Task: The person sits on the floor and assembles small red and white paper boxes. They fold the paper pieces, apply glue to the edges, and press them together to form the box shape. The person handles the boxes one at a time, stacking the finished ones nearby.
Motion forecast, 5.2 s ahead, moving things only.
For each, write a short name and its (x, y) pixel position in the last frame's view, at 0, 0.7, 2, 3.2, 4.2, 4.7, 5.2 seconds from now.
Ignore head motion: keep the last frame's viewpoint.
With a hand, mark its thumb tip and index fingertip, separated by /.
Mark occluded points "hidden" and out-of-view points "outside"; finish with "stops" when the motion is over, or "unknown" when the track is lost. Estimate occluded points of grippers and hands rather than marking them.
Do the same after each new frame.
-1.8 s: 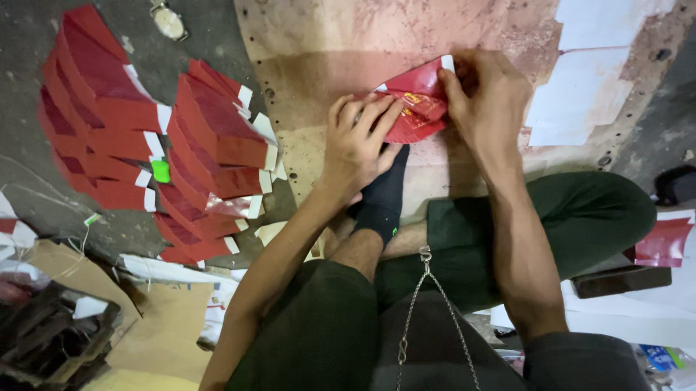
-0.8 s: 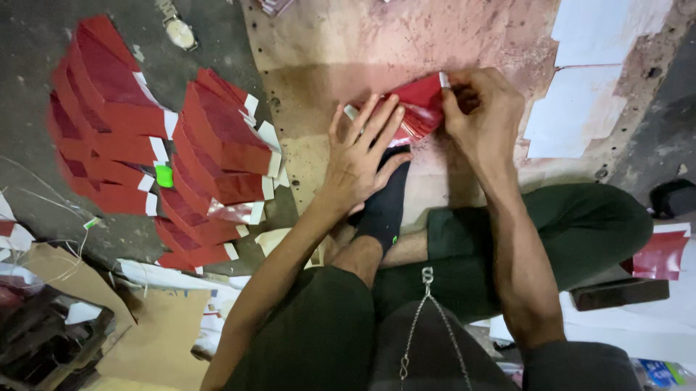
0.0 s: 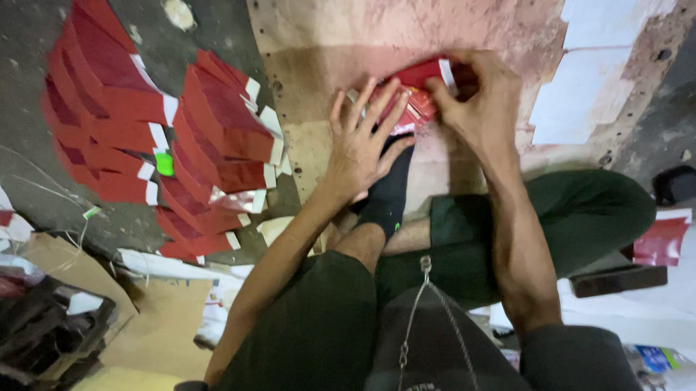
stack of red paper box blanks: (418, 92) (417, 99) (415, 108) (406, 97) (403, 96) stops
left hand: (412, 146)/(403, 99) (412, 145)/(402, 99) (401, 138)/(397, 94) (401, 139)/(395, 97) (399, 143)/(389, 100) (401, 143)/(392, 102) (400, 141)/(387, 99)
right hand: (431, 86)/(444, 62) (439, 80)/(447, 63) (442, 76)/(440, 65) (411, 98)/(431, 70) (409, 96)/(425, 73) (415, 95)/(435, 70) (397, 110)/(420, 69)

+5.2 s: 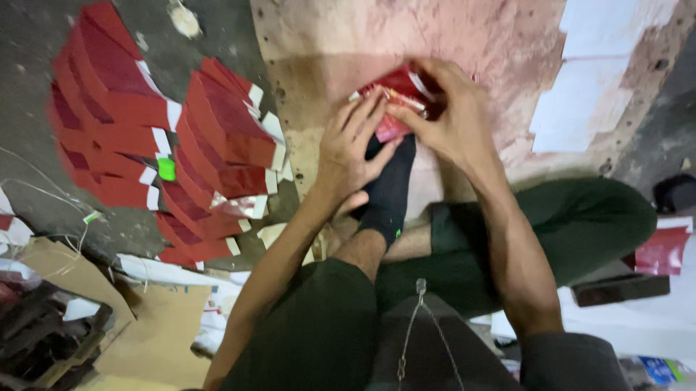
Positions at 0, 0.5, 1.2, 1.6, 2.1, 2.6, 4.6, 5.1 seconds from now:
stack of red paper box blanks: (398, 98) (402, 80) (397, 81) (394, 86) (399, 82) (403, 74) (436, 85) (436, 85)
left hand: (397, 138)/(382, 95) (397, 135)/(381, 91) (398, 133)/(370, 90) (401, 131)/(377, 92) (396, 127)/(382, 106) (389, 113)/(373, 71) unknown
right hand: (393, 106)/(415, 64) (401, 97)/(418, 64) (417, 75)/(418, 55) (408, 75)/(413, 66) (392, 90)/(420, 46) (391, 98)/(408, 58) outside (439, 125)/(445, 115)

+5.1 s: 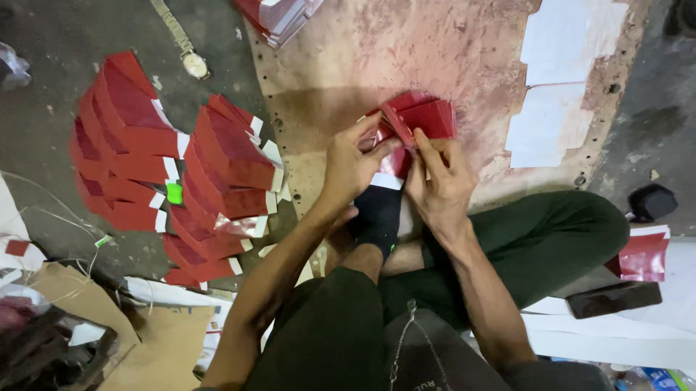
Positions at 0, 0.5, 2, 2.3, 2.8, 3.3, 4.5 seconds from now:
bunch of red and white paper box blanks: (391, 143) (413, 143) (410, 147) (416, 143) (410, 157) (417, 148) (406, 134)
left hand: (400, 143)/(395, 115) (392, 153)/(392, 131) (383, 176)/(397, 146) (389, 176)/(398, 143) (394, 177)/(401, 141) (392, 175)/(400, 143) (400, 173)/(400, 137)
right hand: (424, 150)/(428, 141) (416, 152)/(432, 163) (436, 139)/(446, 123) (440, 133)/(454, 121) (428, 143)/(439, 122) (438, 134)/(449, 124) (426, 131)/(440, 119)

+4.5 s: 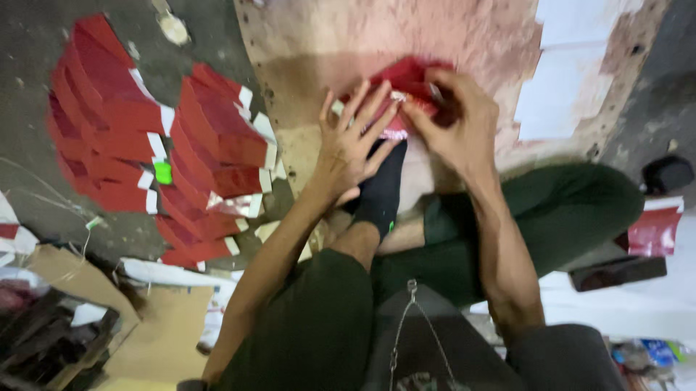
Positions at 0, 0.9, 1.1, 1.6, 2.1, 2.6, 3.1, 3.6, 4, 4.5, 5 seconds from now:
bunch of red and white paper box blanks: (402, 104) (405, 105) (407, 109) (404, 109) (400, 110) (397, 105) (399, 106) (397, 106) (391, 94) (392, 93) (390, 99)
left hand: (397, 148)/(396, 108) (397, 147)/(388, 103) (397, 147)/(392, 105) (394, 145)/(388, 104) (395, 149)/(385, 107) (386, 140)/(385, 106) (387, 142)/(383, 103) (385, 140)/(379, 99) (386, 137)/(379, 98) (385, 134)/(377, 92) (383, 136)/(374, 93)
right hand: (424, 100)/(439, 86) (428, 92)/(443, 75) (424, 95)/(437, 77) (423, 92)/(434, 80) (422, 97)/(433, 80) (412, 101)/(437, 75) (411, 94)/(425, 73) (408, 89)/(422, 71) (402, 94)/(417, 69) (403, 86)/(417, 63) (401, 84)/(411, 66)

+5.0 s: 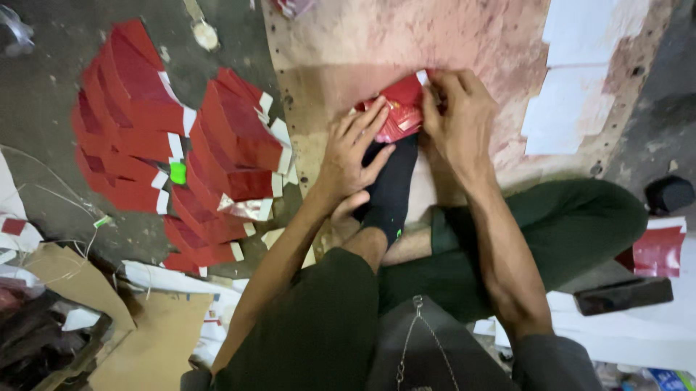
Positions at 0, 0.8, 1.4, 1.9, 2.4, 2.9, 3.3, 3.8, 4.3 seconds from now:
bunch of red and white paper box blanks: (400, 109) (394, 112) (395, 107) (395, 109) (393, 106) (393, 106) (394, 104) (388, 100) (387, 98)
left hand: (392, 144)/(386, 103) (390, 144)/(383, 103) (385, 142)/(378, 102) (386, 143)/(378, 103) (385, 144)/(378, 104) (382, 140)/(374, 101) (383, 141)/(373, 103) (381, 139)/(375, 102) (376, 135)/(370, 104)
right hand: (412, 95)/(422, 79) (412, 94)/(418, 78) (406, 92)/(413, 76) (407, 90)/(412, 73) (405, 86)/(410, 73) (402, 87)/(408, 73) (396, 100)/(400, 79) (387, 97)/(397, 74) (389, 95)/(398, 78)

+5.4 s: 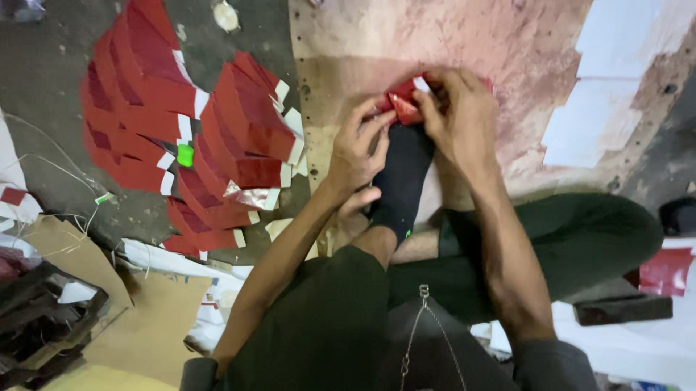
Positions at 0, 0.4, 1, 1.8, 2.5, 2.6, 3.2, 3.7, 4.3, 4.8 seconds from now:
stack of red paper box blanks: (470, 91) (470, 91) (470, 91) (442, 106) (454, 132) (428, 104) (485, 101) (445, 111) (469, 98) (454, 107)
bunch of red and white paper box blanks: (407, 101) (406, 94) (404, 86) (434, 103) (439, 134) (415, 107) (468, 92) (426, 105) (448, 95) (435, 105)
left hand: (385, 129)/(389, 111) (384, 126)/(391, 105) (390, 118)/(388, 81) (412, 114)/(409, 69) (425, 125)/(431, 117) (425, 126)/(429, 122) (424, 122)/(463, 57) (436, 139)/(414, 69) (414, 103)/(416, 81) (413, 96)/(419, 86)
right hand: (405, 96)/(421, 84) (409, 88)/(423, 68) (399, 121)/(413, 85) (451, 99)/(478, 87) (463, 109)/(472, 81) (464, 107)/(453, 90) (410, 158)/(481, 97) (455, 115)/(468, 75) (435, 134)/(486, 71) (434, 132)/(460, 102)

